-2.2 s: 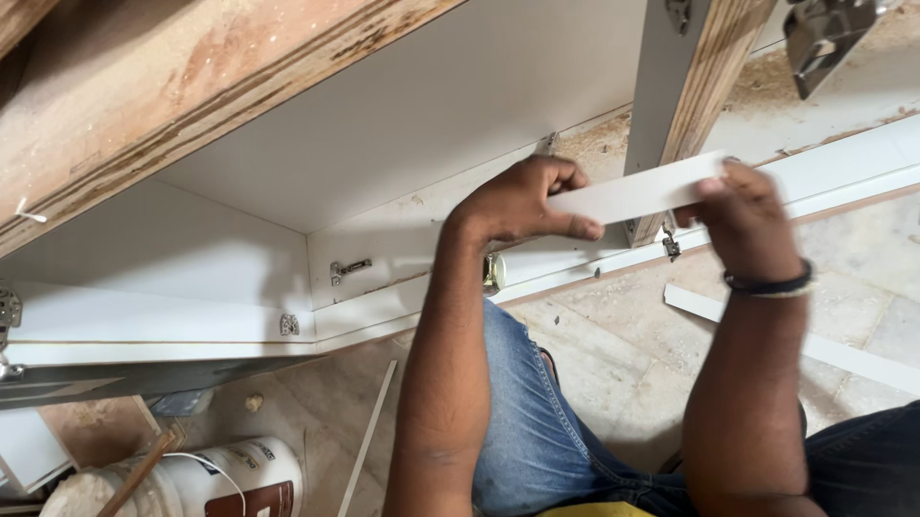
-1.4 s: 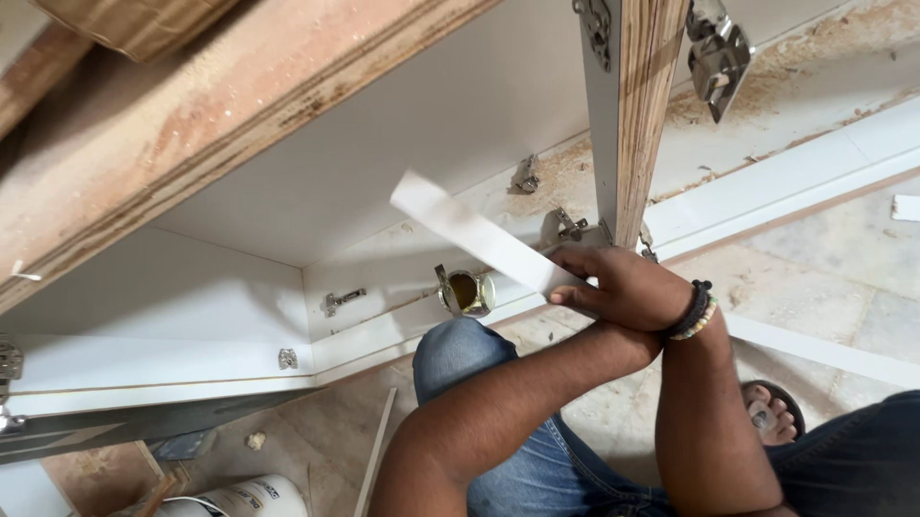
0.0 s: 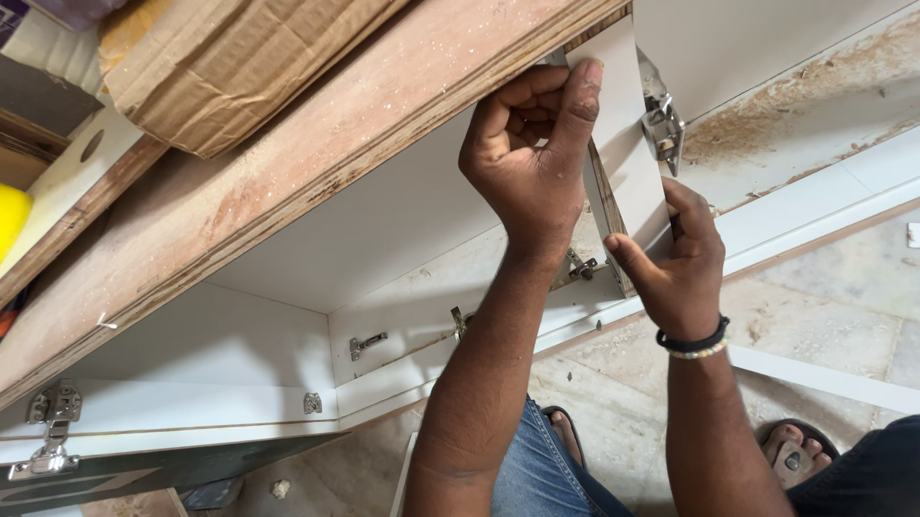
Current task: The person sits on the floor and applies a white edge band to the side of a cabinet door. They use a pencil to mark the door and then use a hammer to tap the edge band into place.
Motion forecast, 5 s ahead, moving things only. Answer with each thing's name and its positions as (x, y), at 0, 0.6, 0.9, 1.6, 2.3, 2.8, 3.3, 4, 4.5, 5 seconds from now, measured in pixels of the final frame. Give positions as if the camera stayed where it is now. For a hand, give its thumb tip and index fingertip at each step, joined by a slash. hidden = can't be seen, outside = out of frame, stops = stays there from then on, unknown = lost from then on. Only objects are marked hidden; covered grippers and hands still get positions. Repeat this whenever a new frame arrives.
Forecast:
long white edge band strip: (628, 158) (615, 140) (607, 126) (599, 157) (599, 183) (607, 175) (612, 190) (614, 175) (616, 154) (617, 153)
left hand: (589, 83)/(574, 90) (588, 79)/(558, 78) (580, 80)/(563, 63) (570, 71)/(552, 89) (546, 89)/(532, 122) (562, 79)/(550, 118) (569, 87)/(550, 121) (571, 79)/(564, 96) (598, 65)/(584, 66) (594, 59)/(578, 74)
right hand: (610, 237)/(651, 184) (591, 215)/(649, 163) (583, 202)/(638, 159) (585, 225)/(640, 187) (596, 248)/(641, 216) (596, 245)/(647, 213) (611, 277)/(620, 280) (645, 268)/(625, 278) (637, 268)/(645, 266) (637, 268)/(640, 267)

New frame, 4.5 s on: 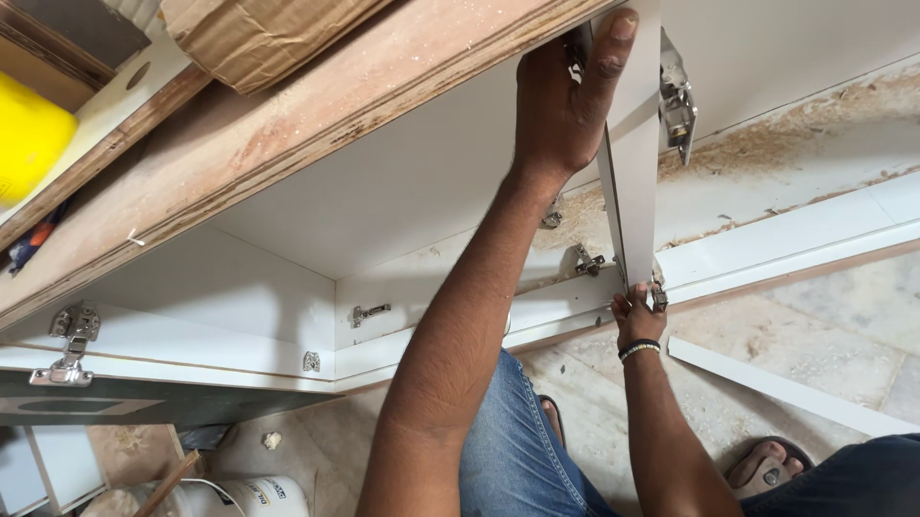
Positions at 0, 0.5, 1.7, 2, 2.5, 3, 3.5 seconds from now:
long white edge band strip: (634, 151) (634, 150) (632, 141) (627, 135) (622, 140) (610, 143) (610, 138)
left hand: (621, 51)/(610, 55) (617, 45)/(603, 62) (654, 180)/(659, 155) (671, 176)/(655, 152) (661, 178)/(650, 159) (662, 183)/(649, 161) (668, 191)/(652, 129)

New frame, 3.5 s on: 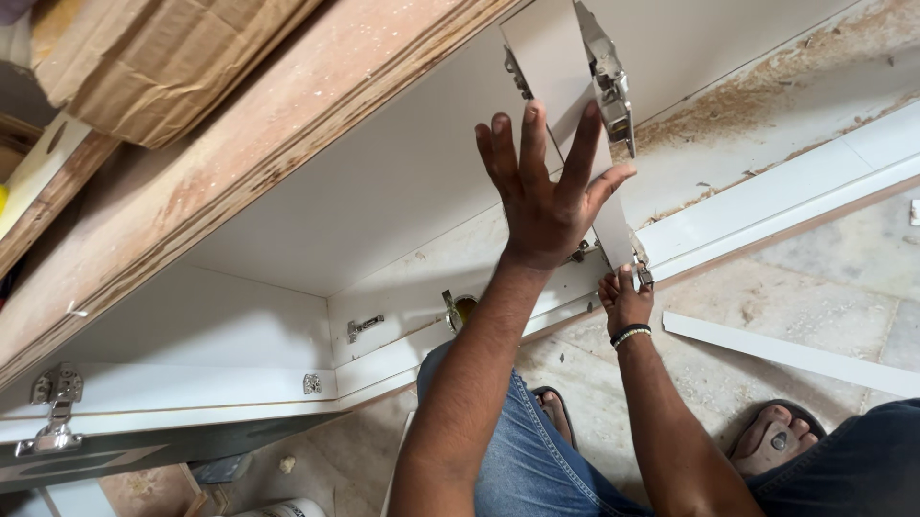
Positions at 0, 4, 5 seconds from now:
long white edge band strip: (571, 122) (592, 176) (588, 162)
right hand: (624, 253)/(627, 257) (608, 220)/(602, 227) (604, 213)/(596, 217)

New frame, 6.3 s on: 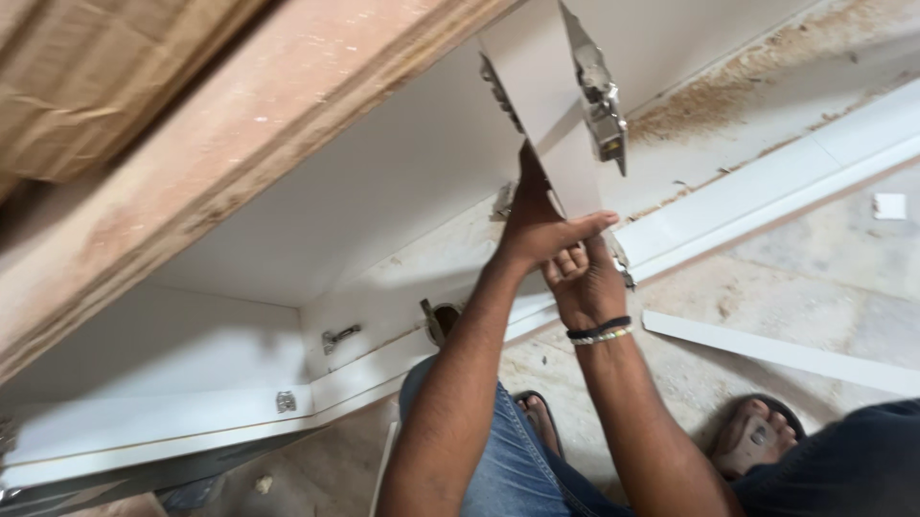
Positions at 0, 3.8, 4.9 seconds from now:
long white edge band strip: (563, 144) hidden (507, 224)

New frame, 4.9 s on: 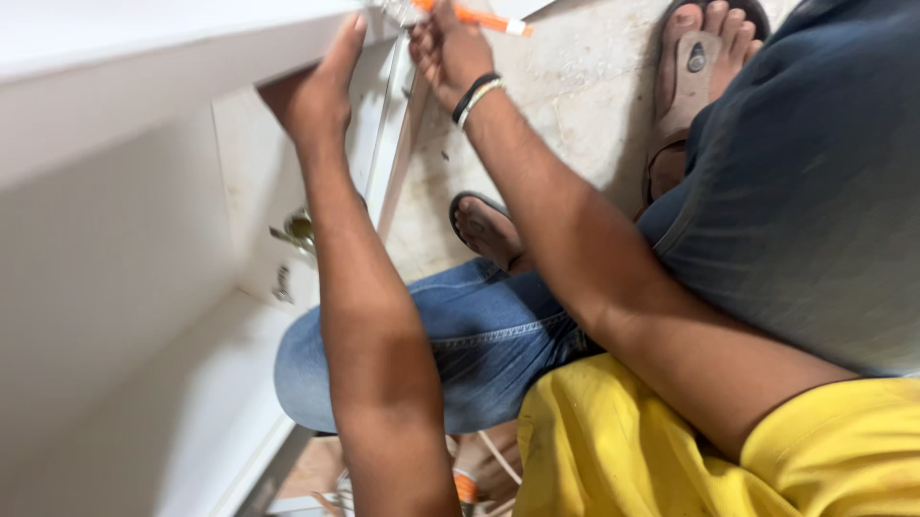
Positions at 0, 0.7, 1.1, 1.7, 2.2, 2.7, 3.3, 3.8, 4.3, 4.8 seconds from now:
long white edge band strip: (187, 79) (172, 117) (174, 117) (179, 116) (176, 112) (177, 113) (174, 115) (174, 111) (170, 147) (172, 145)
orange and white pencil: (474, 17) (460, 46) (461, 44) (459, 42) (462, 37) (461, 36) (463, 35) (482, 11) outside outside
left hand: (360, 16)/(306, 13) (342, 44)/(286, 31) (346, 42)/(293, 34) (350, 41)/(301, 34) (352, 39)/(304, 32) (351, 38)/(303, 31) (351, 40)/(299, 33) (355, 35)/(296, 33) (355, 42)/(317, 39) (358, 38)/(315, 33)
right hand: outside outside outside (435, 2)/outside outside outside outside outside outside outside

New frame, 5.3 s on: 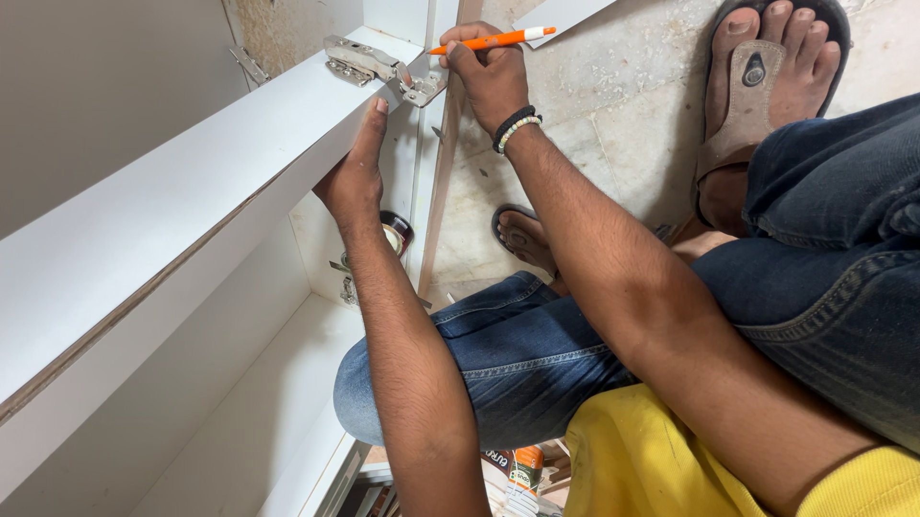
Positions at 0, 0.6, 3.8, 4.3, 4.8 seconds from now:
long white edge band strip: (237, 236) (234, 240) hidden hidden (291, 251)
left hand: (382, 106)/(343, 104) (382, 108)/(342, 103) (408, 79)/(387, 88) unknown

